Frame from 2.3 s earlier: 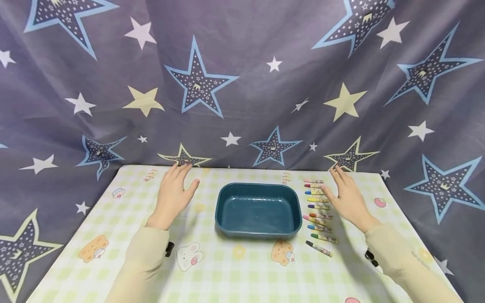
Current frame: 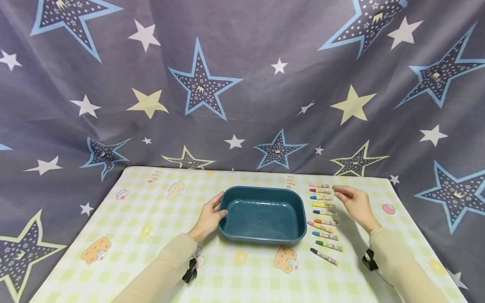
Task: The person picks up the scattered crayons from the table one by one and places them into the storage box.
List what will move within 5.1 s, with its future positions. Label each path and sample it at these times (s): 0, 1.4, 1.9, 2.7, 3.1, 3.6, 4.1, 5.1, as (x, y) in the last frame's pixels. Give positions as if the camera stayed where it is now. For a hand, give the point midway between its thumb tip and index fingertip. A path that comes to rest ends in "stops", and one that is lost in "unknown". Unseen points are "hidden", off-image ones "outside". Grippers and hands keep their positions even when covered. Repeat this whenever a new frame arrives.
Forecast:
pale pink crayon: (319, 186) (317, 183) (315, 172) (288, 178) (271, 190) (262, 196) (263, 203) (263, 205)
right hand: (326, 189) (315, 182) (311, 172) (284, 177) (269, 189) (258, 195) (259, 201) (259, 200)

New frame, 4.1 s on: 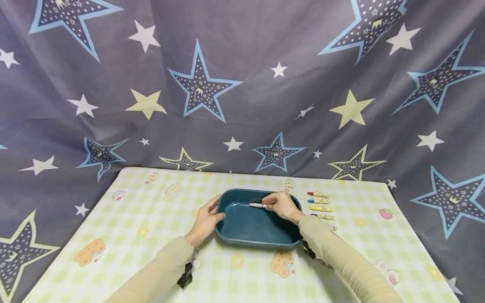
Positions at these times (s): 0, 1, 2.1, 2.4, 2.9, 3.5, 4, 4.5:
red crayon: (318, 194) (318, 194) (318, 194) (318, 194) (318, 194) (317, 193) (316, 192) (309, 185)
right hand: (257, 203) (256, 202) (292, 182) (311, 183) (314, 190) (311, 192) (310, 190) (303, 183)

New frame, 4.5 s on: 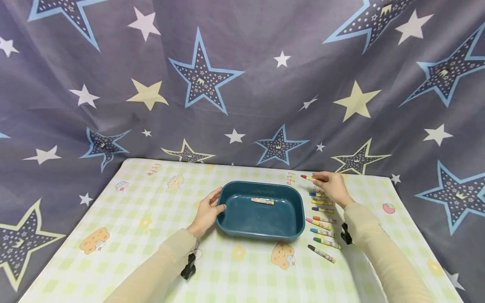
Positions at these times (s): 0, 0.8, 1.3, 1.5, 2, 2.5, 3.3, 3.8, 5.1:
red crayon: (311, 179) (271, 192) (261, 195) (260, 200) (262, 203) stops
right hand: (306, 177) (268, 190) (256, 194) (256, 197) (256, 200) (256, 199) (257, 192) (291, 175) (312, 192)

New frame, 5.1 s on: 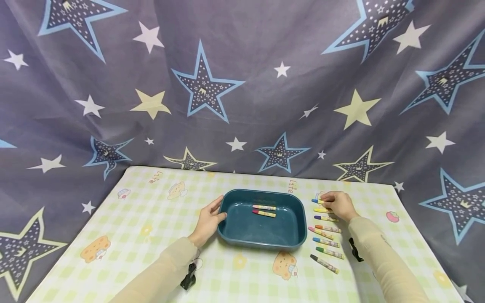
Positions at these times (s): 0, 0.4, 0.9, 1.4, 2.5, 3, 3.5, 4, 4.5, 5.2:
blue crayon: (321, 202) (320, 199) (308, 191) (282, 199) (261, 214) stops
right hand: (315, 200) (313, 197) (302, 189) (275, 197) (256, 212) (257, 209) (255, 205) (276, 194) (307, 190) (320, 203)

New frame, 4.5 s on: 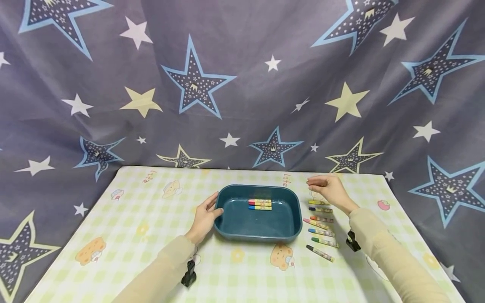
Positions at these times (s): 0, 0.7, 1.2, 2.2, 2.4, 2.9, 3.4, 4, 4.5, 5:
yellow crayon: (319, 202) (319, 202) (318, 201) (309, 181) (297, 183) (264, 197) (260, 207) stops
right hand: (300, 184) (314, 196) (313, 200) (305, 179) (293, 182) (261, 195) (256, 206) (256, 207) (256, 206) (255, 197)

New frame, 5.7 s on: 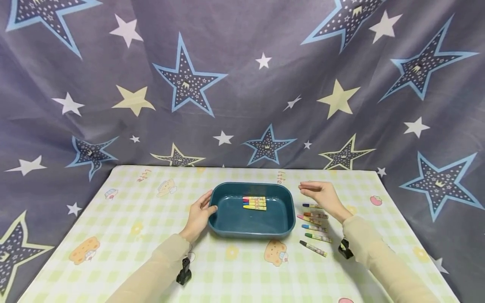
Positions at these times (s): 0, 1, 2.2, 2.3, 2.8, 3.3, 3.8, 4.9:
dark purple crayon: (314, 205) (311, 204) (267, 196) (262, 199) (251, 210) (253, 211) (254, 222) hidden
right hand: (293, 187) (305, 202) (261, 194) (256, 197) (245, 207) (247, 205) (246, 203) (303, 202)

